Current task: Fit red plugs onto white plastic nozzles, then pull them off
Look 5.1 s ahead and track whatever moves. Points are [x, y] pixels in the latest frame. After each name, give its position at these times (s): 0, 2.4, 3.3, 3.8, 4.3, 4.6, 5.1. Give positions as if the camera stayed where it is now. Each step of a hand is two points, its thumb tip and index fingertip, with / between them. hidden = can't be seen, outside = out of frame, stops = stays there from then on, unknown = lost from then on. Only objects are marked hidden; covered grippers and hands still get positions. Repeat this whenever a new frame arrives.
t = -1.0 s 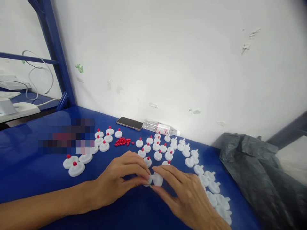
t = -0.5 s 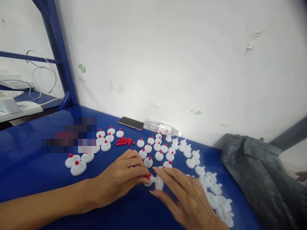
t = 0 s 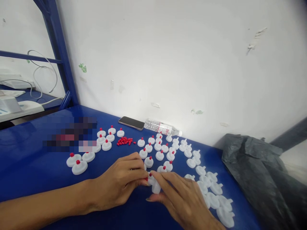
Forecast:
white plastic nozzle: [155, 185] [162, 181] stops
small red plug: [146, 180] [165, 176] stops
white plastic nozzle: hidden hidden hidden [180, 171] [177, 170] [177, 167] [166, 167]
left hand: [144, 180]/[144, 187] [132, 141]/[139, 138] [132, 146]/[136, 150] [129, 147]/[139, 149] [133, 146]/[141, 147] [135, 147]/[143, 148] [142, 163]/[151, 161]
right hand: [153, 199]/[153, 176] [188, 160]/[189, 179] [187, 158]/[193, 175] [183, 162]/[186, 169] [177, 167]/[177, 167] [177, 167]/[177, 165] [167, 172]/[165, 159]

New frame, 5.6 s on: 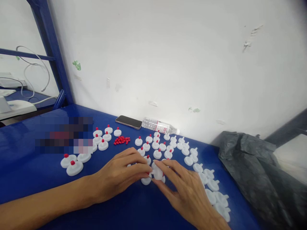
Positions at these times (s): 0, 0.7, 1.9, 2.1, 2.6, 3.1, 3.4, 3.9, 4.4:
white plastic nozzle: [157, 171] [156, 181] [187, 154] [180, 159] [172, 163] stops
small red plug: [148, 173] [147, 174] [182, 151] [178, 155] hidden hidden hidden [172, 158] [172, 158]
white plastic nozzle: hidden hidden hidden hidden hidden hidden hidden [183, 160] [178, 153]
left hand: [144, 175]/[152, 172] [141, 174]/[146, 181] [127, 140]/[128, 141] [126, 144]/[127, 143] [125, 143]/[126, 144] [130, 149]/[129, 151] [131, 147]/[131, 148] [131, 147]/[135, 147] [133, 149]/[138, 149]
right hand: [160, 178]/[156, 163] [153, 189]/[151, 170] [184, 153]/[184, 151] [179, 156]/[179, 156] [175, 157]/[172, 147] [172, 157]/[170, 146] [172, 157]/[170, 148] [184, 151]/[181, 160] [178, 155]/[174, 148]

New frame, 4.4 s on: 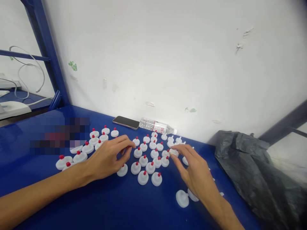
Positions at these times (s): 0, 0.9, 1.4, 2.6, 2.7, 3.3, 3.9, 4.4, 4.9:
white plastic nozzle: [174, 153] [153, 169] [154, 172] [147, 176] [148, 175] [125, 145] [125, 155] stops
small red plug: hidden hidden hidden [140, 173] [142, 172] [132, 158] [126, 150] stops
white plastic nozzle: hidden hidden hidden hidden hidden [170, 143] [174, 143] [168, 143] [155, 152]
left hand: [129, 149]/[135, 150] [138, 171]/[153, 166] [140, 172]/[148, 168] [135, 171]/[142, 177] [136, 172]/[142, 178] [123, 140]/[122, 144] [124, 142]/[127, 143] [124, 140]/[126, 145] [132, 152]/[141, 150]
right hand: [175, 154]/[171, 148] [152, 173]/[150, 164] [150, 179]/[149, 166] [153, 187]/[141, 177] [153, 187]/[141, 176] [172, 140]/[169, 143] [171, 142]/[169, 140] [169, 144]/[164, 143] [156, 154]/[149, 149]

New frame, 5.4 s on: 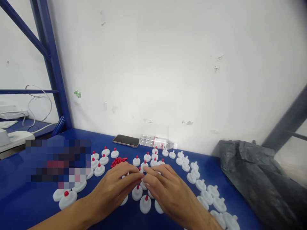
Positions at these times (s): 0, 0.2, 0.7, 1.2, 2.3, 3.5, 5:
white plastic nozzle: [149, 177] [147, 178] [144, 181] [157, 161] [148, 172] stops
small red plug: hidden [139, 176] [138, 179] [157, 155] [149, 167] stops
white plastic nozzle: hidden hidden hidden hidden [171, 156] [172, 153] [142, 180]
left hand: [135, 180]/[143, 175] [135, 178]/[143, 173] [134, 178]/[139, 184] [122, 158]/[124, 160] [121, 163]/[121, 167] [125, 163]/[127, 165] [133, 177]/[139, 179]
right hand: [152, 183]/[143, 178] [152, 183]/[142, 179] [145, 186]/[142, 191] [162, 168]/[154, 160] [149, 187]/[144, 170] [172, 158]/[169, 153] [148, 185]/[144, 190]

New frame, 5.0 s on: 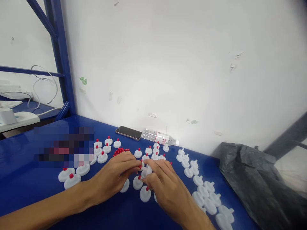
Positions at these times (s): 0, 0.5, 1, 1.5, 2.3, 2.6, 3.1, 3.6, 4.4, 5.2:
white plastic nozzle: [146, 171] [145, 174] [177, 150] [169, 159] hidden hidden hidden hidden hidden [169, 159]
small red plug: [141, 166] [138, 169] [175, 143] [168, 154] hidden hidden hidden hidden hidden [172, 155]
white plastic nozzle: hidden hidden [166, 148] [166, 148] [168, 153] [154, 164] [149, 166] [147, 164] [163, 153] [169, 153]
small red plug: hidden hidden hidden hidden [130, 153] [134, 153] [141, 163] [140, 162] [159, 148] [171, 150]
left hand: [136, 168]/[142, 170] [133, 169]/[132, 180] [128, 150]/[129, 152] [125, 155]/[127, 158] [128, 153]/[129, 155] [134, 154]/[134, 155] [141, 164]/[142, 165] [138, 164]/[144, 161] [131, 152]/[137, 150] [126, 155]/[132, 157]
right hand: [151, 176]/[147, 180] [145, 182]/[140, 185] [177, 154]/[171, 145] [173, 156]/[166, 156] [167, 154]/[165, 149] [156, 165]/[149, 159] [150, 172]/[145, 166] [149, 172]/[146, 167] [169, 159]/[158, 152] [183, 154]/[176, 148]

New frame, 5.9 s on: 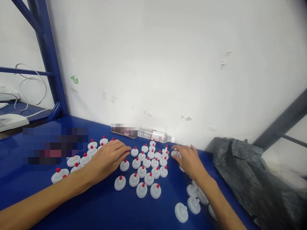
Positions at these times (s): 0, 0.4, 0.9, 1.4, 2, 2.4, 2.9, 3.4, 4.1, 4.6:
white plastic nozzle: [175, 154] [174, 151] [174, 146] [149, 164] [141, 165] [140, 167] [174, 144] [174, 152] [171, 156] [171, 156]
small red plug: hidden hidden hidden [137, 160] [134, 163] [132, 166] hidden hidden [173, 152] [173, 152]
left hand: [128, 152]/[130, 152] [129, 154]/[132, 153] [130, 155]/[134, 153] [133, 164]/[137, 160] [133, 165]/[137, 165] [131, 166]/[134, 171] [123, 151]/[126, 149] [120, 153]/[120, 156] [119, 152]/[119, 155] [123, 153]/[124, 154]
right hand: [175, 154]/[172, 149] [174, 152]/[167, 150] [174, 148]/[170, 140] [150, 165]/[144, 154] [145, 171]/[141, 169] [143, 174]/[137, 175] [179, 146]/[171, 139] [176, 151]/[173, 148] [180, 153]/[179, 151] [180, 150]/[179, 148]

